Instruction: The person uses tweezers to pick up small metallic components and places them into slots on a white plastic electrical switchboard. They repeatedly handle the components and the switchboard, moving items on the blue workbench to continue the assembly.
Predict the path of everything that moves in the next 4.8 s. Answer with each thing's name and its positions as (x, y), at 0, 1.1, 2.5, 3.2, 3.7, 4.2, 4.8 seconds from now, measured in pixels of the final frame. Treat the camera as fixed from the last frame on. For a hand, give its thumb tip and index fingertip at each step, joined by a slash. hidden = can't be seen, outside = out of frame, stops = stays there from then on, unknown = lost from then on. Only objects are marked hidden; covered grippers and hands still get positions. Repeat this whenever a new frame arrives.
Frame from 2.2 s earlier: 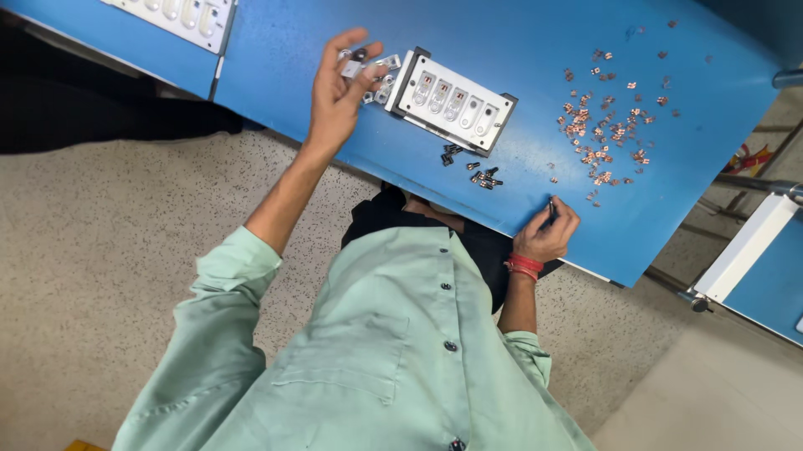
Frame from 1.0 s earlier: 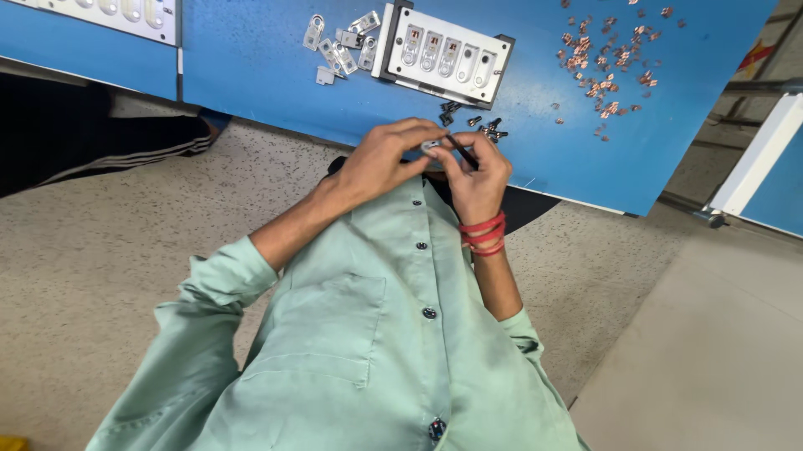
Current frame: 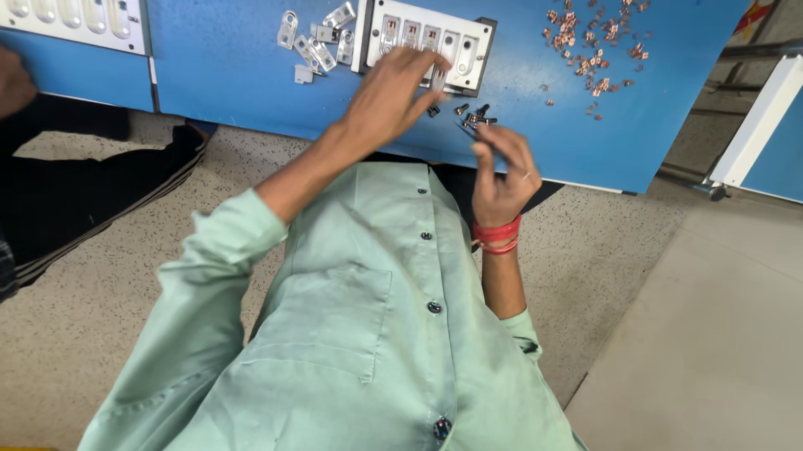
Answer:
black tweezers: (483, 145) (495, 117) (472, 121) (541, 93) (569, 117) (569, 123) (570, 124)
white five-slot tray: (428, 44) (428, 44) (428, 44) (442, 35) hidden hidden hidden
white five-slot tray: (73, 18) (73, 18) (73, 18) (73, 18) (73, 18) (73, 18) (93, 63)
silver metal terminal: (439, 75) (451, 48) (451, 48) (462, 42) hidden hidden hidden
silver metal terminal: (304, 75) (366, 98) (442, 114) (485, 49) hidden hidden hidden
left hand: (443, 99)/(441, 69) (352, 103)/(356, 68) (443, 158)/(446, 88) (441, 60)/(450, 51) unknown
right hand: (472, 139)/(481, 129) (472, 111)/(477, 109) (444, 123)/(458, 101) (526, 88)/(542, 72) (561, 111)/(572, 110) stops

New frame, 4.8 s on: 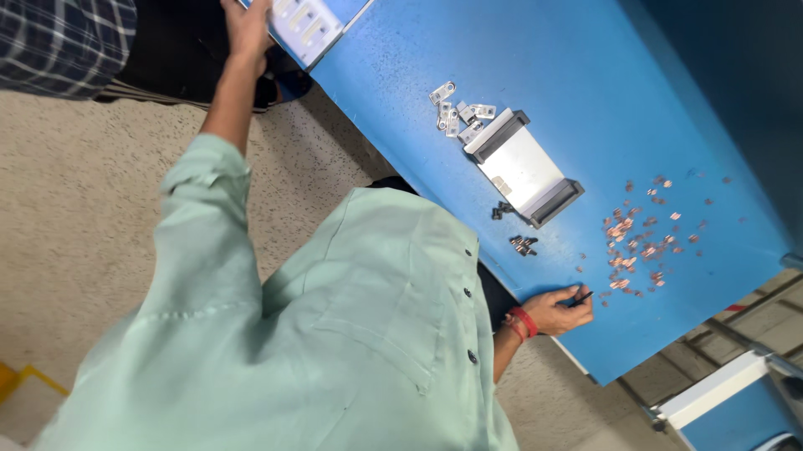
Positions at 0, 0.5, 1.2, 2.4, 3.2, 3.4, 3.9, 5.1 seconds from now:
black tweezers: (578, 299) (572, 303) (524, 281) (519, 225) (510, 247) (523, 246) (552, 292) (520, 250)
white five-slot tray: (299, 23) (383, 104) (528, 187) stops
silver metal terminal: hidden hidden hidden (497, 207) (488, 213) (501, 172) (512, 167) (512, 167)
left hand: outside (351, 107)/(357, 85) (477, 189)/(485, 194) (491, 219)/(506, 202) (484, 225)/(506, 217) (493, 189)/(509, 171) (470, 153)/(490, 119) (441, 152)/(457, 139)
right hand: (577, 288)/(582, 290) (572, 294)/(579, 295) (516, 267)/(530, 264) (498, 216)/(504, 214) (501, 242)/(510, 237) (518, 251)/(528, 248) (542, 280)/(546, 275) (504, 242)/(509, 240)

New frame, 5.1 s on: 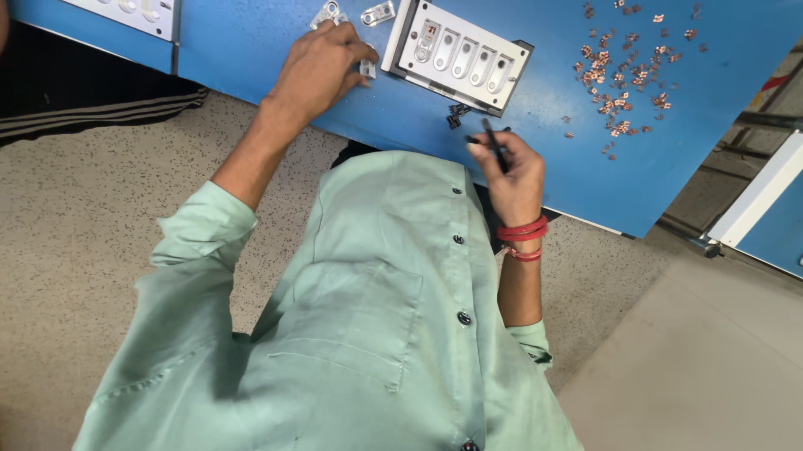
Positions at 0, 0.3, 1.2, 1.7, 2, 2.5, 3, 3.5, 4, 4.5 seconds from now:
black tweezers: (494, 145) (476, 125) (474, 166) (520, 174) (534, 178) (519, 159) (511, 180) (500, 193) (484, 183) (549, 200)
silver metal terminal: (366, 69) (430, 103) (456, 143) (473, 77) stops
silver metal terminal: hidden hidden hidden hidden hidden (403, 67) (482, 151) (471, 157) (466, 153) (494, 81)
left hand: (366, 83)/(374, 59) (439, 110)/(435, 84) (444, 151)/(468, 139) (459, 82)/(469, 39) (388, 52)/(404, 19) (393, 70)/(397, 47) (466, 162)/(490, 143) (463, 166)/(481, 154) (452, 161)/(478, 143) (485, 101)/(499, 60)
right hand: (474, 146)/(479, 141) (448, 130)/(460, 122) (463, 167)/(474, 163) (516, 168)/(526, 163) (519, 169)/(525, 169) (489, 157)/(514, 160) (492, 169)/(497, 166) (491, 191)/(493, 183) (478, 179)/(485, 174) (537, 186)/(541, 179)

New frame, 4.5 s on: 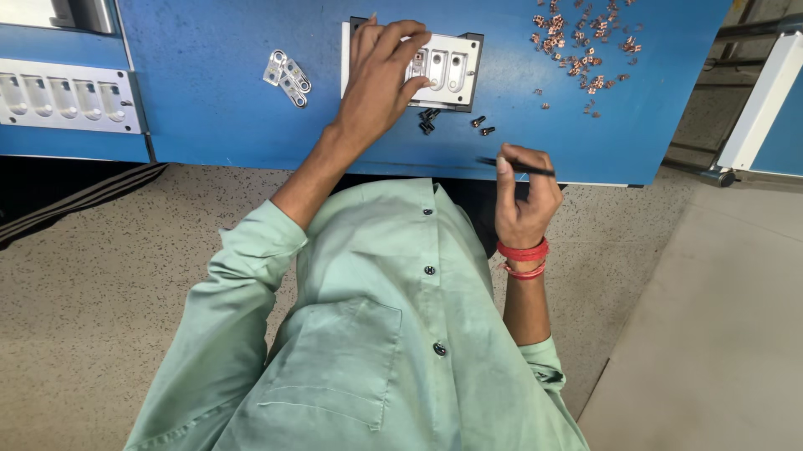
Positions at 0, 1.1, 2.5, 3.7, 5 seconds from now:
black tweezers: (521, 167) (500, 128) (454, 146) (488, 136) (436, 159)
silver metal terminal: hidden (316, 100) (424, 130) (427, 65) (427, 65)
silver metal terminal: hidden (286, 66) (286, 66) (322, 79) (383, 133)
left hand: (429, 82)/(428, 36) (338, 102)/(326, 84) (425, 137)/(440, 114) (344, 95)/(324, 67) (400, 145)/(415, 121)
right hand: (504, 156)/(507, 147) (464, 126)/(472, 117) (467, 166)/(468, 161) (461, 139)/(467, 129) (424, 160)/(422, 152)

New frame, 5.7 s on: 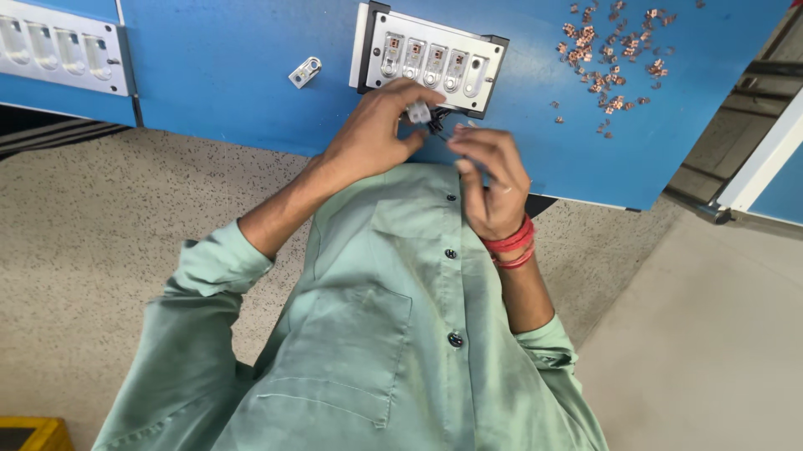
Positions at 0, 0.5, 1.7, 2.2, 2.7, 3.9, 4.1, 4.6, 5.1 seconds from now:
black tweezers: (462, 150) (506, 68) (521, 96) (522, 97) (527, 92) (518, 100) (516, 102) (508, 111) (510, 102)
white five-slot tray: (434, 63) (434, 63) hidden hidden outside stops
white five-slot tray: (55, 46) (55, 46) (55, 46) (55, 46) (55, 46) (417, 55) (441, 39) (431, 43) (431, 43)
silver metal terminal: (418, 113) (483, 63) hidden hidden hidden hidden hidden hidden hidden
silver metal terminal: (305, 71) (305, 71) (305, 71) (305, 71) (305, 71) (305, 71) (305, 71) (305, 71) (316, 51)
right hand: (457, 153)/(455, 137) (469, 73)/(493, 40) (510, 87)/(519, 76) (509, 86)/(518, 77) (512, 84)/(519, 74) (507, 91)/(515, 84) stops

